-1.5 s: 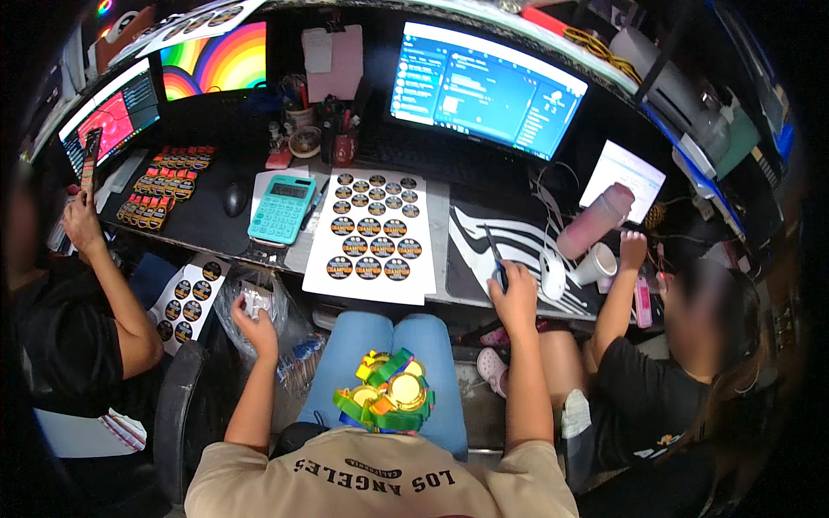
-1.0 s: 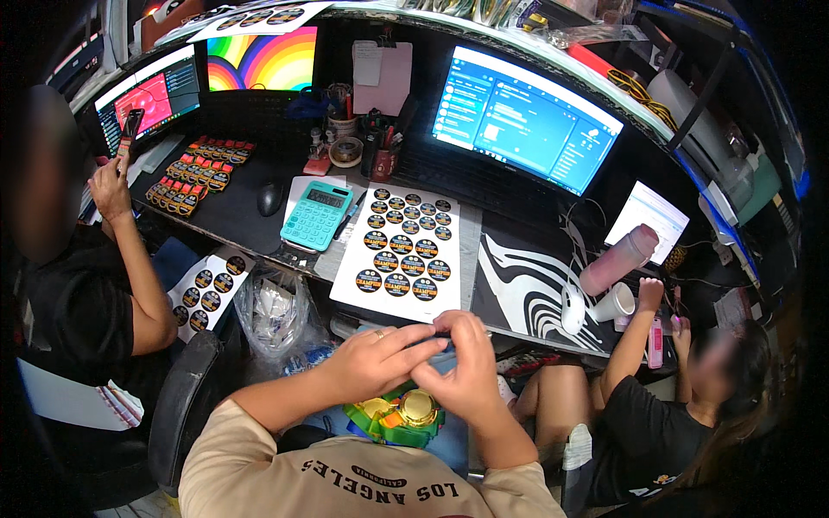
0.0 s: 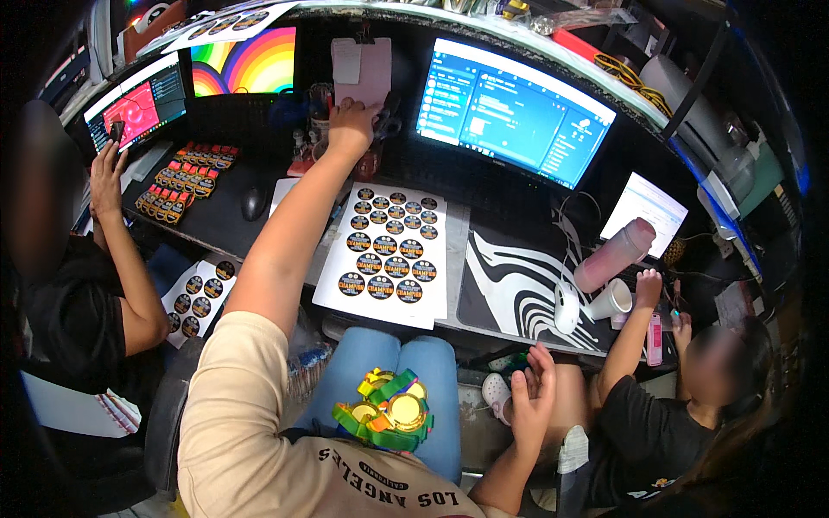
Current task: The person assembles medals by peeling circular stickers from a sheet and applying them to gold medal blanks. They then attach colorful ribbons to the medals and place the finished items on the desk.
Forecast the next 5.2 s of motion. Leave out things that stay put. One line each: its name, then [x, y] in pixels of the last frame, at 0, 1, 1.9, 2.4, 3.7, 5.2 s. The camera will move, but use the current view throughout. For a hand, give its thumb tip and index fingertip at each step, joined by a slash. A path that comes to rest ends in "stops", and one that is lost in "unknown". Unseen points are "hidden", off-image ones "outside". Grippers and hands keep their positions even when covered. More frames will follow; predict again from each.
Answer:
sheet of large and small round stickers: [387, 253] [399, 266] [325, 236] hidden [333, 241] [333, 243]
left hand: [374, 119]/[378, 98] [370, 331]/[388, 303] [295, 287]/[319, 272] unknown
right hand: [517, 375]/[532, 354] [472, 375]/[474, 365] [467, 384]/[470, 372] [470, 386]/[472, 375] [449, 369]/[452, 362] [415, 428]/[412, 407]

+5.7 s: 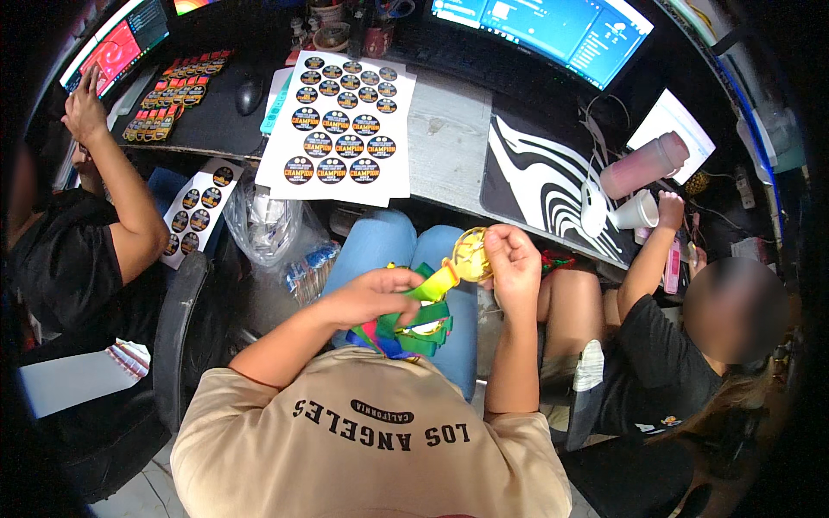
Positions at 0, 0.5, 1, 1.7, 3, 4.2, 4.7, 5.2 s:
sheet of large and small round stickers: [341, 126] [341, 126] [341, 126] [341, 124] [374, 157] stops
gold medal with rainbow ribbon: [473, 255] [576, 228] [561, 228] [213, 224] [317, 242] [344, 239] stops
round black champion sticker: [299, 170] [299, 170] [299, 170] [299, 170] [347, 219] [374, 220] stops
left hand: [420, 304]/[434, 295] [246, 232]/[228, 271] [170, 256]/[217, 323] [227, 223]/[214, 184] [336, 224]/[341, 217] [342, 203]/[363, 199] stops
right hand: [488, 236]/[483, 237] [594, 215]/[589, 214] [578, 216]/[576, 213] [393, 216]/[390, 196] [461, 234]/[461, 221] [383, 221]/[390, 206] [385, 219]/[388, 200] [376, 216]/[378, 202]

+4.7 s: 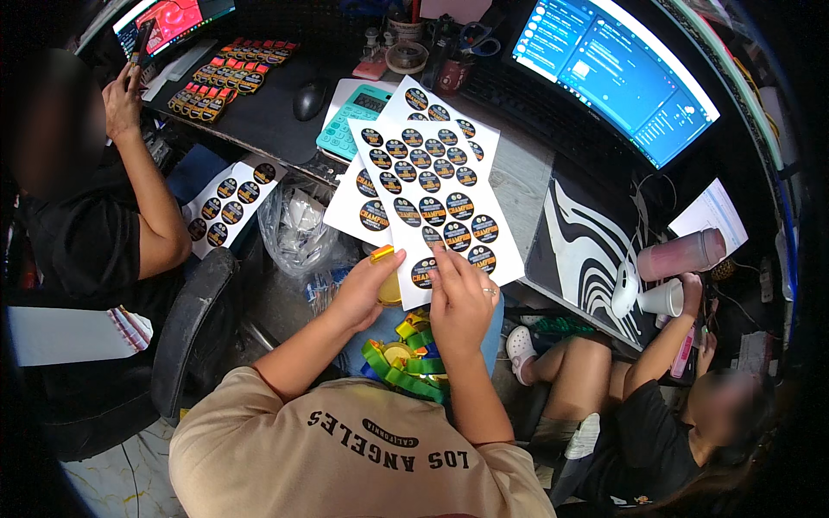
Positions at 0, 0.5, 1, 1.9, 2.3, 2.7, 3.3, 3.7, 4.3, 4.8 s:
sheet of large and small round stickers: [434, 207] [436, 211] [441, 210] [449, 224] [447, 218] [447, 219] [441, 213] [440, 211] [440, 219] [437, 219]
gold medal with rainbow ribbon: [389, 284] [387, 283] [388, 283] [386, 285] [385, 278] [385, 279] [382, 283] [385, 281] [405, 296] [410, 299]
round black champion sticker: [426, 273] [423, 278] [424, 278] [423, 288] [422, 285] [421, 285] [423, 280] [423, 276] [443, 289] [448, 291]
left hand: [399, 250]/[414, 245] [400, 253]/[411, 243] [403, 254]/[414, 245] [405, 255]/[411, 244] [407, 254]/[411, 244] [406, 255]/[410, 244] [402, 252]/[407, 239] [403, 250]/[406, 235] [436, 293]/[441, 268] [443, 298]/[441, 266]
right hand: [436, 273]/[443, 255] [429, 269]/[434, 256] [432, 271]/[436, 265] [427, 277]/[433, 264] [426, 274]/[434, 266] [427, 274]/[436, 270] [432, 271]/[443, 263] [428, 287]/[450, 274] [456, 295]/[470, 288] [462, 295]/[472, 287]

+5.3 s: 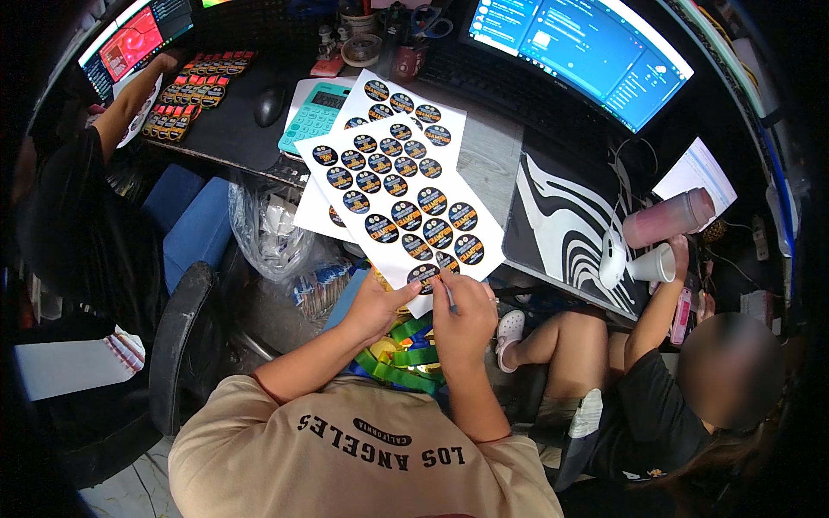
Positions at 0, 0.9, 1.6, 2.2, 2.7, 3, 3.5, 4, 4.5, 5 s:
sheet of large and small round stickers: [399, 207] [403, 206] [404, 206] [406, 207] [406, 207] [406, 207] [406, 202] [411, 190] [415, 190] [420, 190]
gold medal with rainbow ribbon: [386, 287] [383, 285] [383, 286] [382, 285] [382, 285] [382, 286] [375, 286] [373, 283] [364, 272] [369, 277]
round black champion sticker: [424, 278] [420, 278] [421, 278] [421, 278] [419, 278] [419, 278] [410, 268] [398, 256] [400, 254] [407, 255]
left hand: [420, 284]/[414, 254] [417, 283]/[413, 255] [415, 284]/[410, 255] [416, 284]/[409, 254] [415, 284]/[409, 254] [415, 284]/[410, 255] [399, 283]/[397, 253] [382, 260]/[387, 244] [379, 254]/[381, 242] [380, 245]/[390, 242]
right hand: [437, 282]/[444, 275] [433, 290]/[440, 276] [434, 284]/[439, 260] [434, 290]/[435, 265] [434, 292]/[433, 268] [434, 295]/[427, 271] [428, 273]/[434, 253] [404, 271]/[415, 248] [402, 248]/[392, 236] [401, 244]/[400, 234]

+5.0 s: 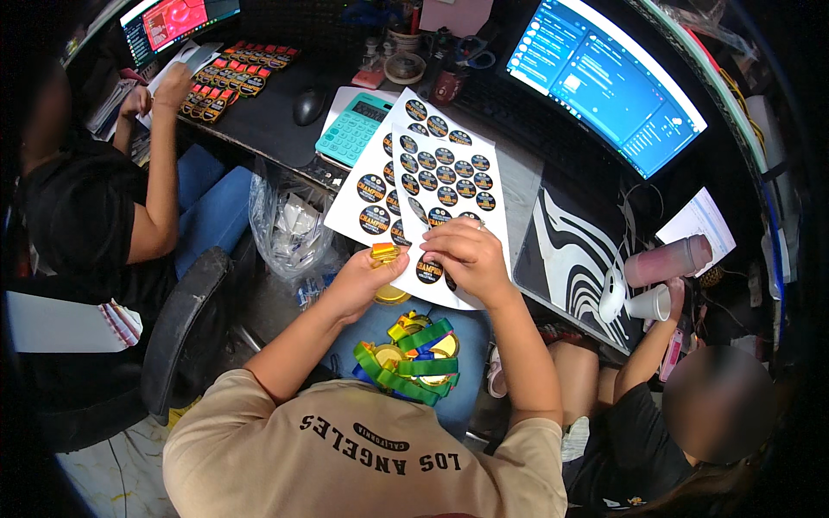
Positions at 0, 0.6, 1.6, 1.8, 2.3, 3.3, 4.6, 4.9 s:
sheet of large and small round stickers: [449, 210] [455, 212] [458, 215] [458, 215] [459, 215] [465, 216] stops
gold medal with rainbow ribbon: [390, 285] [394, 287] [394, 288] [394, 289] [393, 288] [339, 246] [387, 243] [381, 264]
left hand: [405, 256]/[413, 255] [404, 253]/[416, 252] [407, 256]/[419, 253] [406, 255]/[418, 252] [405, 253]/[417, 250] [380, 254]/[371, 242] [406, 260]/[404, 251] [405, 273]/[406, 270]
right hand: [426, 258]/[427, 247] [433, 258]/[432, 250] [431, 259]/[434, 248] [433, 259]/[435, 250] [435, 260]/[436, 253] [436, 253]/[433, 247] [440, 242]/[437, 234] [443, 234]/[440, 225]

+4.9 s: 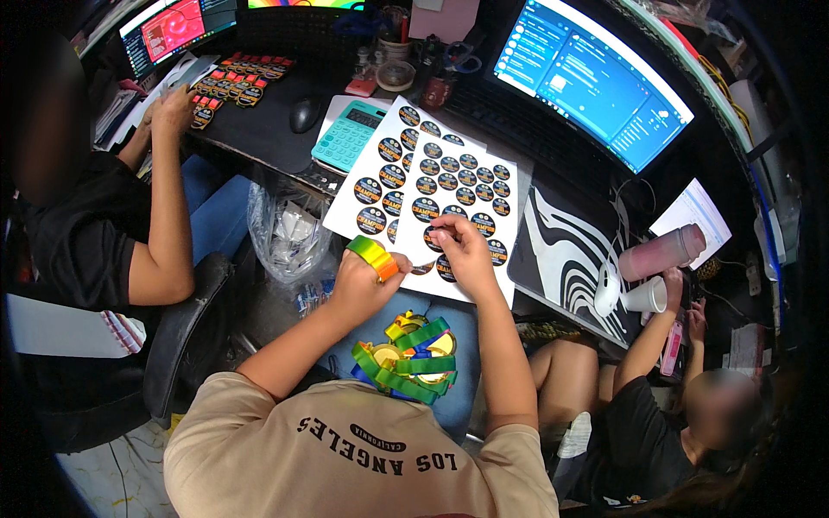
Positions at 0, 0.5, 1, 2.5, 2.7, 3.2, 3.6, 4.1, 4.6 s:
gold medal with rainbow ribbon: [378, 263] [363, 269] [390, 291] [421, 314] stops
round black champion sticker: [421, 267] [412, 255] [468, 273] [429, 322] stops
left hand: [402, 272]/[403, 268] [391, 259]/[376, 247] [397, 253]/[421, 253] [414, 261]/[453, 288] stops
right hand: [438, 233]/[435, 224] [458, 247]/[454, 244] [489, 277]/[493, 274] [454, 324]/[474, 304] [447, 326]/[469, 304] [444, 325]/[465, 306] stops

